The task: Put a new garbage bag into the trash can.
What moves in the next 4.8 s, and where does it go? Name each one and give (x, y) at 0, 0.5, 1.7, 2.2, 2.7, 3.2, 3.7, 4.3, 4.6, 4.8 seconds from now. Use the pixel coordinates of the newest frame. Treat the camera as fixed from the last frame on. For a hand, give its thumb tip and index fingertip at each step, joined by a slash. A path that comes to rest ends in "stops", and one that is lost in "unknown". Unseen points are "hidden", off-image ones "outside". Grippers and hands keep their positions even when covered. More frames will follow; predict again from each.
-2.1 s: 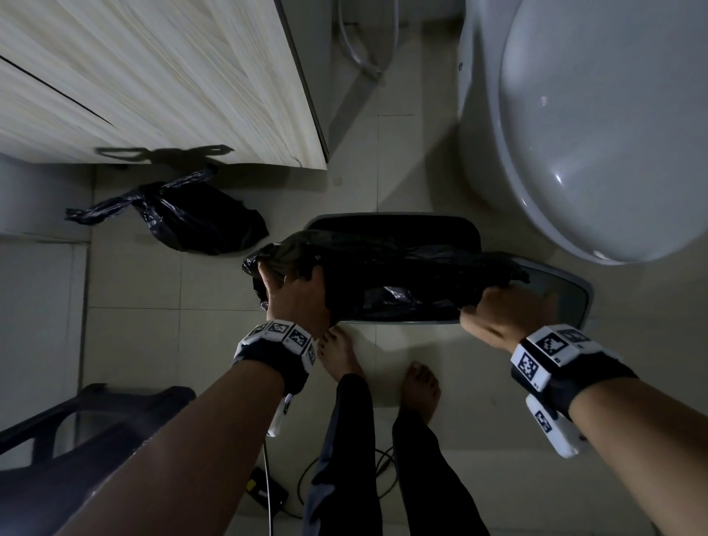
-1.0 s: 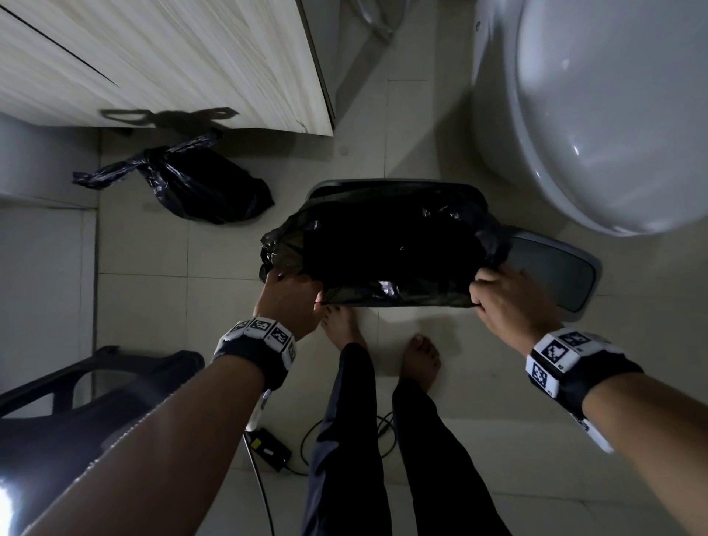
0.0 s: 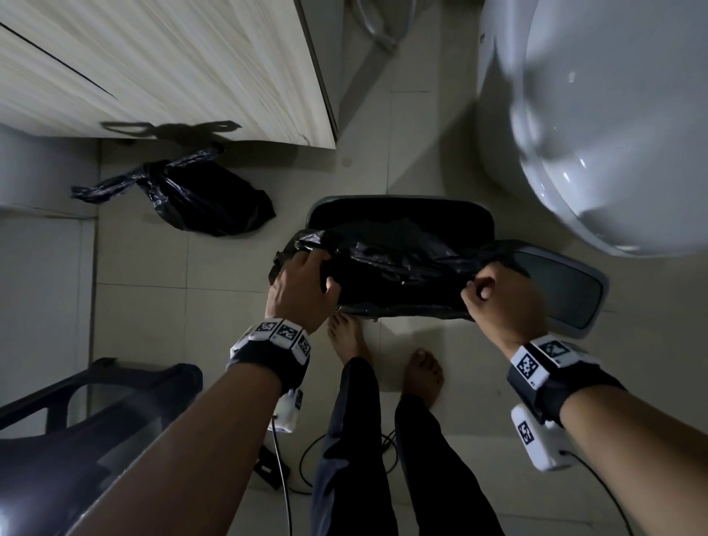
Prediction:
black garbage bag liner: (398, 269) (405, 256) (404, 258) (407, 252) (406, 252) (408, 251) (408, 255) stops
left hand: (331, 280)/(328, 259) (328, 236)/(327, 211) (296, 234)/(305, 234) (297, 293)/(292, 270) (302, 289)/(302, 286) (283, 265)/(287, 260) (338, 212)/(335, 195) (346, 214)/(346, 196) (347, 233)/(342, 200) (346, 227)/(340, 195)
right hand: (470, 285)/(479, 289) (475, 221)/(480, 201) (514, 235)/(507, 249) (496, 299)/(498, 294) (496, 304)/(509, 289) (519, 286)/(516, 277) (483, 210)/(480, 213) (468, 223)/(478, 217) (466, 250)/(480, 215) (469, 236)/(484, 200)

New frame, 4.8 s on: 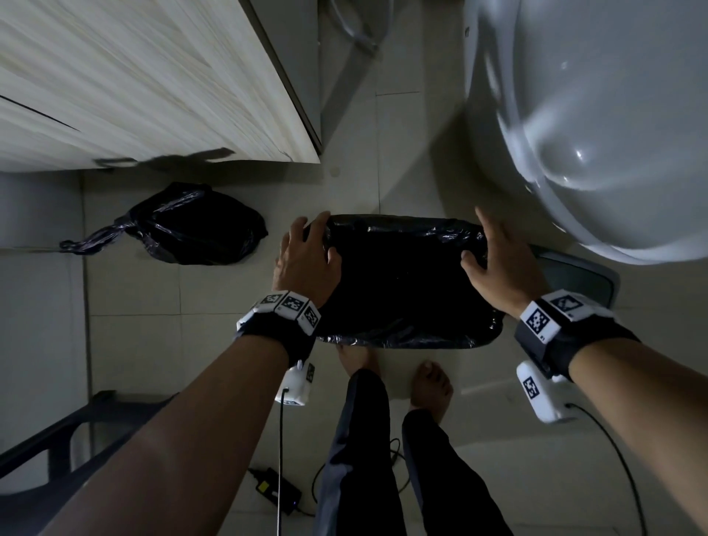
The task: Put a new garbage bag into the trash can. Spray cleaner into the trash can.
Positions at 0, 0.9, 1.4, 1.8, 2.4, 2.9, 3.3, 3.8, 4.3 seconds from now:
black garbage bag liner: (405, 282) (331, 285) stops
left hand: (334, 252)/(325, 217) (321, 288)/(312, 252) unknown
right hand: (467, 252)/(480, 212) (494, 284)/(502, 216) unknown

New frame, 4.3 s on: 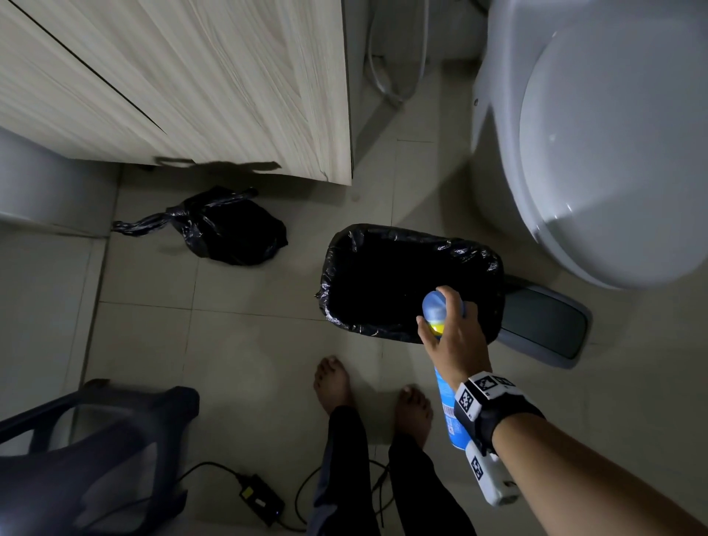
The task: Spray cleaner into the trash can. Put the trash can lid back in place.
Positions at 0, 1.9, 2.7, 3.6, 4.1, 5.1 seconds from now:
blue spray can: (445, 374) hidden hidden (250, 278) (283, 288) (287, 285)

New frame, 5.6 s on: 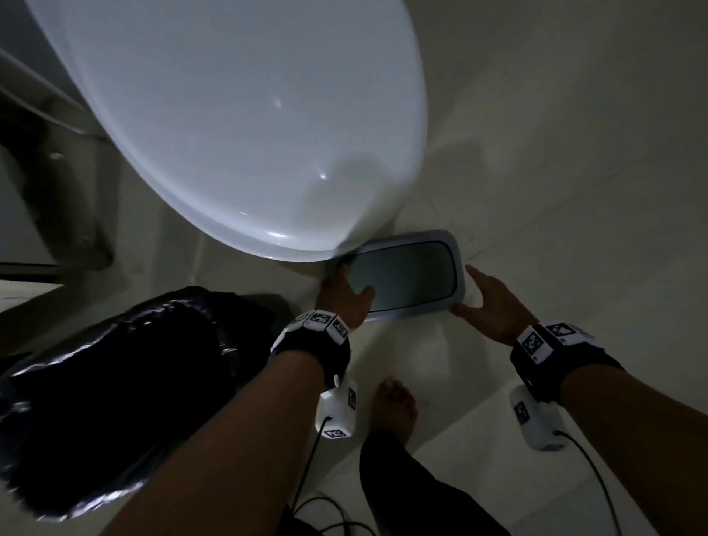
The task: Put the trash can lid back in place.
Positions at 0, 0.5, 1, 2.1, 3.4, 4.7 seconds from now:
gray swing-top trash can lid: (398, 275) (396, 274) (427, 294) (47, 432) (82, 429) (83, 427)
left hand: (371, 289)/(346, 266) (378, 283)/(338, 258) (397, 308)/(330, 263) outside outside outside
right hand: (451, 305)/(471, 264) (433, 286)/(454, 257) (490, 315)/(510, 269) (124, 448)/(169, 352) (192, 397)/(203, 361) (188, 395)/(193, 343)

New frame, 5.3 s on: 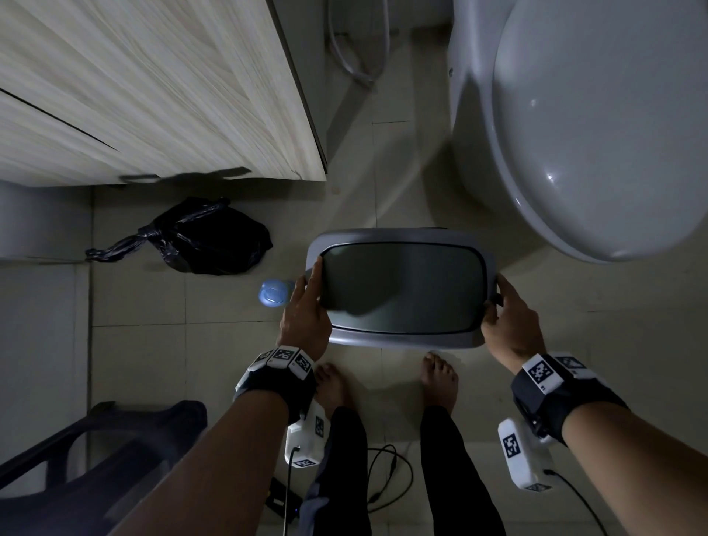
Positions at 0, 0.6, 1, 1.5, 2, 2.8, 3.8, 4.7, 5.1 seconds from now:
gray trash can: (402, 298) (402, 298) (402, 298) (402, 298) (402, 298) (402, 298) (411, 288) (406, 279) (422, 268)
gray swing-top trash can lid: (402, 287) (401, 286) (405, 287) (405, 293) (405, 292) (405, 293) (413, 281) (411, 273) (430, 261)
left hand: (313, 311)/(320, 260) (314, 317)/(329, 256) (310, 313)/(321, 259) (367, 297)/(346, 260) (372, 303)/(348, 265) (369, 307)/(349, 267) (372, 259)/(362, 221) (367, 285)/(347, 247) (381, 290)/(357, 253)
right hand: (492, 305)/(490, 275) (492, 304)/(494, 276) (488, 312)/(487, 280) (450, 312)/(469, 271) (437, 313)/(466, 273) (439, 322)/(469, 280) (435, 294)/(476, 261) (408, 313)/(468, 252) (446, 298)/(492, 247)

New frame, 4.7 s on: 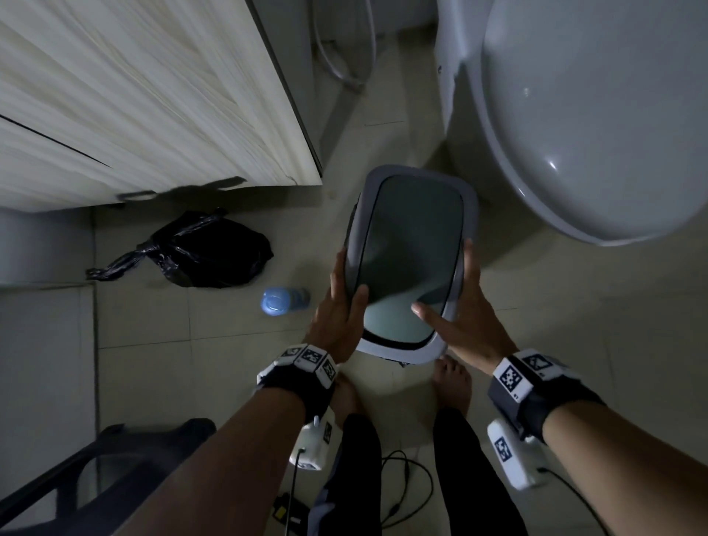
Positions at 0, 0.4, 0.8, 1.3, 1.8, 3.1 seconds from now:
black garbage bag liner: hidden hidden hidden (437, 235) (408, 133) (381, 131)
gray trash can: (407, 272) (422, 259) (428, 252) (421, 152) (405, 46) (373, 64)
gray swing-top trash can lid: (410, 262) (430, 248) (437, 241) (425, 132) (406, 19) outside
left hand: (368, 283)/(345, 245) (383, 287)/(356, 251) (384, 278)/(355, 244) (374, 175)/(348, 151) (366, 84)/(341, 58) (256, 313)/(267, 319)
right hand: (413, 308)/(470, 241) (451, 290)/(495, 233) (454, 294)/(492, 234) (445, 185)/(479, 125) (433, 91)/(465, 26) (337, 195)/(341, 143)

